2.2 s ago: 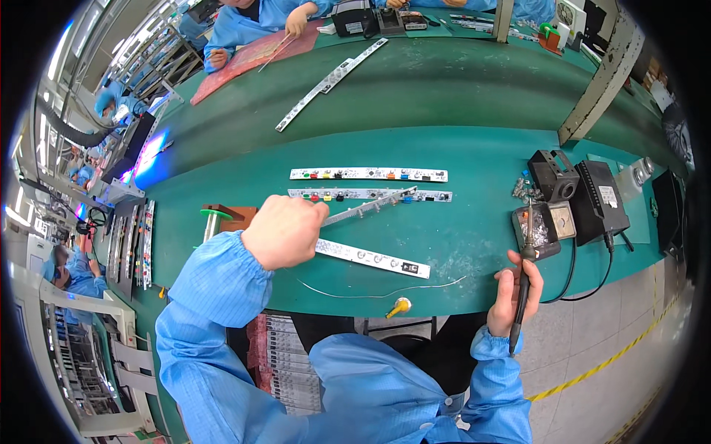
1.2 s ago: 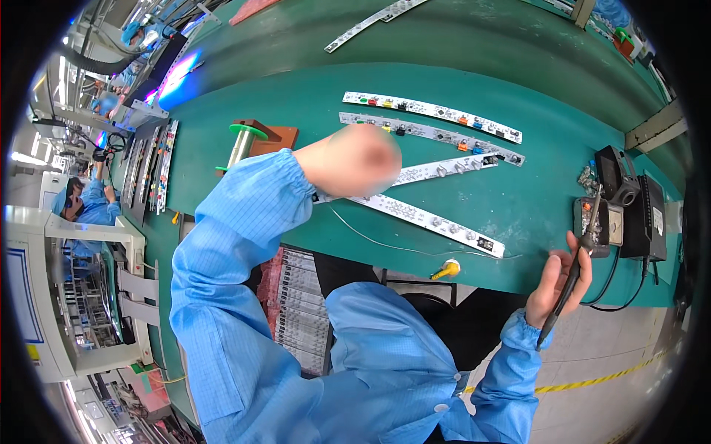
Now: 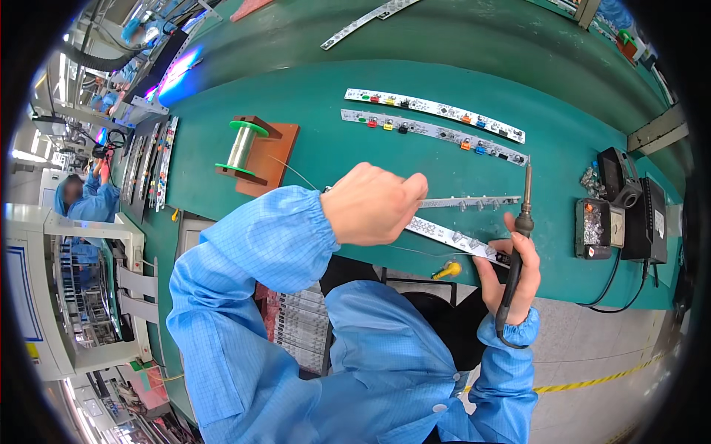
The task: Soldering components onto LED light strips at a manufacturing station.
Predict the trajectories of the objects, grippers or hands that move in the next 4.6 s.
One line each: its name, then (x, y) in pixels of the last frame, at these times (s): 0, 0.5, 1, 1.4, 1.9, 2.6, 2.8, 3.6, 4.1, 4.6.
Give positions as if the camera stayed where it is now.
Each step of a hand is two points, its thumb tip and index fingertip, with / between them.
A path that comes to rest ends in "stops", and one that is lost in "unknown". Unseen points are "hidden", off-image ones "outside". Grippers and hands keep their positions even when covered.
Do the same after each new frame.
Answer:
white LED circuit strip: (431, 203) (430, 226) (455, 198) (470, 210) (477, 220) (474, 208) (480, 205) (516, 206) (536, 202) (516, 200)
white LED circuit strip: (431, 230) (437, 253) (460, 251) (496, 273) (487, 283) (498, 293) (528, 301) (653, 363) hidden (615, 422)
black soldering iron: (521, 238) (539, 246) (586, 247) (630, 266) (636, 276) (646, 296) (630, 277) (620, 283) (613, 294) (609, 303)
left hand: (409, 205)/(411, 198) (410, 225)/(411, 218) (426, 205)/(429, 201) (452, 216)/(454, 212) (458, 230)/(464, 220) (459, 236)/(466, 204) (466, 227)/(472, 200) (489, 251)/(504, 196) (522, 255)/(528, 194) (502, 259)/(507, 195)
right hand: (481, 258)/(514, 232) (483, 271)/(536, 237) (552, 263)/(596, 238) (593, 289)/(635, 272) (600, 299)/(643, 282) (603, 356)/(642, 315) (595, 352)/(637, 282) (534, 321)/(620, 280) (512, 336)/(603, 318) unknown

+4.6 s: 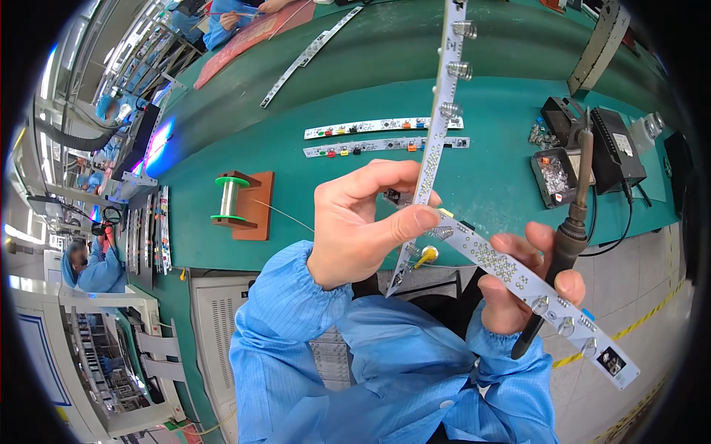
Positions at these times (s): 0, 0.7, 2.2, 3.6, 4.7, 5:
white LED circuit strip: (430, 169) (440, 175) (423, 171) (435, 185) (443, 156) (442, 117)
white LED circuit strip: (492, 254) (491, 259) hidden hidden (469, 257) (474, 245)
black soldering iron: (560, 221) (562, 235) hidden hidden (505, 224) (512, 233)
left hand: (434, 217)/(426, 169) (438, 212)/(433, 178) (433, 182)/(420, 190) (442, 212)/(421, 207) (436, 142)/(431, 154) (442, 131)/(435, 149)

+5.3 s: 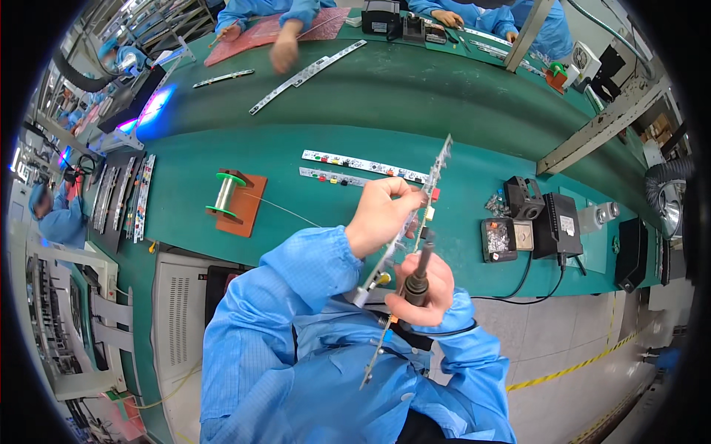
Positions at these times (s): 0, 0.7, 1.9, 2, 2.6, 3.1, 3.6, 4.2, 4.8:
white LED circuit strip: (413, 213) (395, 211) (371, 194) (352, 185) (368, 210) (301, 146) (362, 193) (369, 196) (369, 196)
white LED circuit strip: (402, 291) (405, 268) (441, 289) (476, 293) (524, 285) (546, 304) (530, 310) (513, 304) (463, 251)
black soldering iron: (417, 286) (401, 308) (462, 317) (512, 301) (550, 293) (573, 308) (554, 312) (533, 292) (464, 242)
thin silver solder wire: (289, 211) (289, 211) (289, 211) (289, 211) (289, 211) (289, 211) (289, 211) (344, 261) (317, 239)
left hand: (419, 190)/(420, 201) (405, 184)/(403, 188) (378, 177)/(373, 171) (360, 181)/(352, 172) (364, 216)/(368, 208) (313, 144)/(314, 149) (357, 190)/(364, 189) (390, 256)/(389, 256) (374, 285)/(376, 273)
right hand: (384, 295)/(386, 297) (373, 306)/(370, 317) (418, 289)/(415, 327) (451, 294)/(466, 310) (534, 296)/(562, 290) (553, 314)/(579, 314) (532, 317)/(559, 312) (501, 305)/(539, 287) (437, 259)/(468, 229)

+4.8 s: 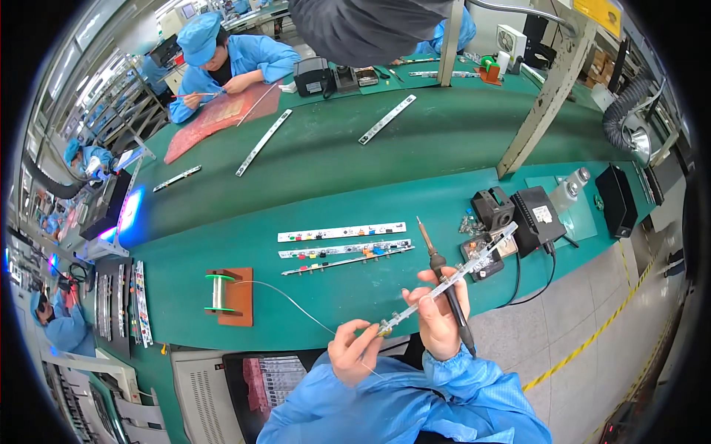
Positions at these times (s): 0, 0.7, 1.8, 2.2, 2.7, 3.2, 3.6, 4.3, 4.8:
white LED circuit strip: (448, 283) (391, 303) (377, 306) stops
black soldering iron: (443, 277) (469, 276) (453, 308) (458, 304) (421, 333) (418, 332) (417, 331) (492, 299) (445, 299)
thin silver solder wire: (311, 316) (289, 289) (314, 331) (324, 330) (317, 318) (317, 319) (317, 320) (335, 314) (331, 325)
left hand: (377, 338)/(375, 327) (338, 314)/(339, 312) (402, 360)/(407, 361) (408, 351)/(408, 348) (386, 325)/(382, 325) (388, 320)/(384, 322) (388, 319)/(384, 321) (404, 318)/(402, 316) (438, 331)/(436, 324)
right hand: (422, 302)/(444, 264) (451, 282)/(464, 262) (436, 337)/(451, 317) (443, 327)/(457, 309) (423, 341)/(422, 336) (421, 342)/(413, 333) (420, 342)/(412, 333) (494, 308)/(492, 292) (444, 317)/(444, 300)

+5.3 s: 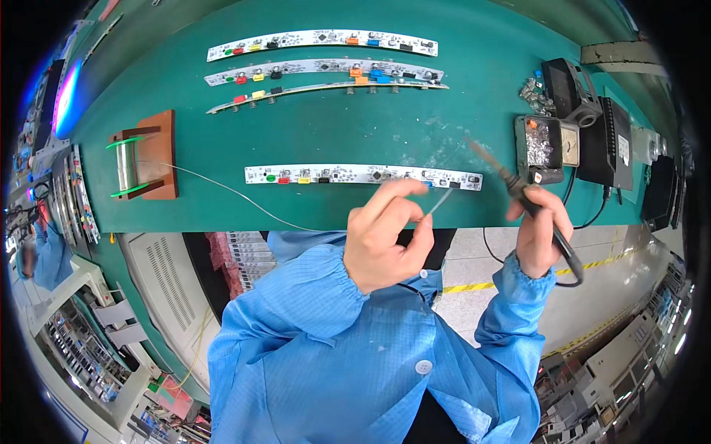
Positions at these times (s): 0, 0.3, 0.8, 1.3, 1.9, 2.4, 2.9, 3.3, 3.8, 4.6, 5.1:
black soldering iron: (527, 200) (515, 201) (514, 200) (513, 200) (513, 200) (538, 220) (537, 217) (518, 198) (481, 196) (347, 192) (346, 162)
thin silver solder wire: (278, 219) (283, 224) (285, 225) (287, 224) (288, 224) (284, 219) (267, 210) (271, 226) (276, 197) (231, 231) (209, 218)
left hand: (423, 217)/(416, 219) (422, 208)/(416, 214) (425, 204)/(417, 210) (428, 204)/(419, 208) (428, 204)/(421, 208) (430, 208)/(427, 210) (427, 213)/(426, 202) (244, 196)/(240, 188) (408, 239)/(405, 225) (329, 266)/(325, 268) (280, 198)/(270, 202)
right hand: (535, 211)/(529, 186) (522, 206)/(514, 192) (522, 204)/(512, 190) (524, 204)/(515, 190) (525, 205)/(516, 191) (531, 241)/(544, 217) (527, 226)/(542, 205) (501, 194)/(525, 174) (458, 216)/(484, 186) (350, 235)/(339, 199) (356, 164)/(350, 153)

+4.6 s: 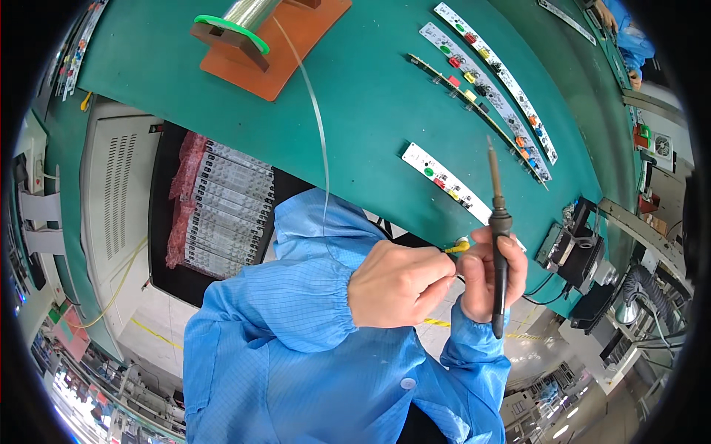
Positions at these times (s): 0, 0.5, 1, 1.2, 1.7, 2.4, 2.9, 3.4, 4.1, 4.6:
white LED circuit strip: (469, 201) (469, 201) (469, 201) (469, 201) (469, 201) (469, 201) (469, 201) (469, 201) (502, 218) (493, 215)
black soldering iron: (500, 231) (510, 210) (499, 204) (498, 202) (503, 207) (523, 223) (532, 288) (532, 259) (551, 275) (546, 273)
thin silver solder wire: (327, 189) (313, 158) (313, 155) (312, 156) (312, 153) (318, 143) (367, 158) (453, 208) stops
left hand: (443, 279)/(444, 281) (423, 194)/(417, 192) (425, 185)/(419, 185) (424, 184)/(418, 186) (423, 184)/(419, 187) (429, 189)/(422, 191) (409, 175)/(407, 176) (380, 149)/(380, 134) (416, 130)/(425, 115) (396, 129)/(416, 112)
right hand: (469, 259)/(502, 236) (524, 220)/(514, 206) (523, 214)/(509, 201) (523, 209)/(508, 198) (523, 210)/(508, 201) (539, 233)/(526, 216) (530, 298)/(539, 281) (520, 257)/(542, 251) (528, 267)/(554, 278) (524, 271)/(551, 273)

